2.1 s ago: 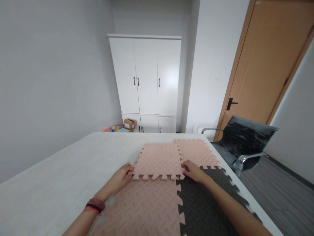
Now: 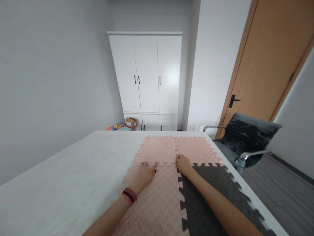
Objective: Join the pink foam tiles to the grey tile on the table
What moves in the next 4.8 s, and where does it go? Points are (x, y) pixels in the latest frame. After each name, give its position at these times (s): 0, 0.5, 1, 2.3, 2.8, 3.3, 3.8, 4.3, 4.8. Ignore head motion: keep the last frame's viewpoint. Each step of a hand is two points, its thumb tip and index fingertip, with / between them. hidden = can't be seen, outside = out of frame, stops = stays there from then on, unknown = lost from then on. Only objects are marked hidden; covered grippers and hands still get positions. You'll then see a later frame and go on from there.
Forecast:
left hand: (155, 171)/(157, 162) (158, 169)/(160, 164) (160, 167)/(162, 168) (178, 153)/(177, 149) (147, 147)/(143, 146) (148, 148)/(145, 144) (177, 151)/(177, 148) stops
right hand: (176, 162)/(176, 159) (177, 162)/(176, 160) (171, 168)/(169, 165) (213, 155)/(211, 150) (214, 154)/(214, 150) (212, 154)/(212, 150) stops

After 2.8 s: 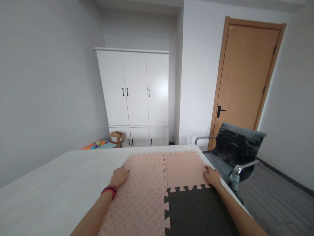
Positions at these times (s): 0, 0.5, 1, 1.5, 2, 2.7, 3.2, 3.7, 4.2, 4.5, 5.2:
left hand: (129, 170)/(125, 170) (131, 171)/(127, 167) (165, 173)/(165, 169) (165, 174)/(165, 165) (167, 171)/(166, 165) (167, 158)/(165, 155) (167, 158)/(165, 156) (167, 161)/(166, 159) (167, 168)/(166, 165) stops

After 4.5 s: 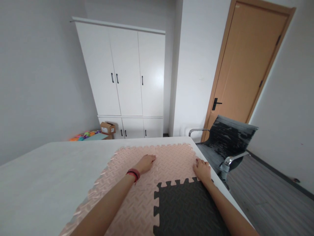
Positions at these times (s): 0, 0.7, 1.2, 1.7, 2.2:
left hand: (156, 164)/(156, 161) (157, 164)/(157, 160) (158, 180)/(157, 165) (155, 204)/(160, 191) (149, 219)/(157, 203)
right hand: (195, 164)/(197, 160) (195, 165)/(197, 160) (196, 165)/(197, 161) (177, 195)/(171, 185) (189, 196)/(185, 184)

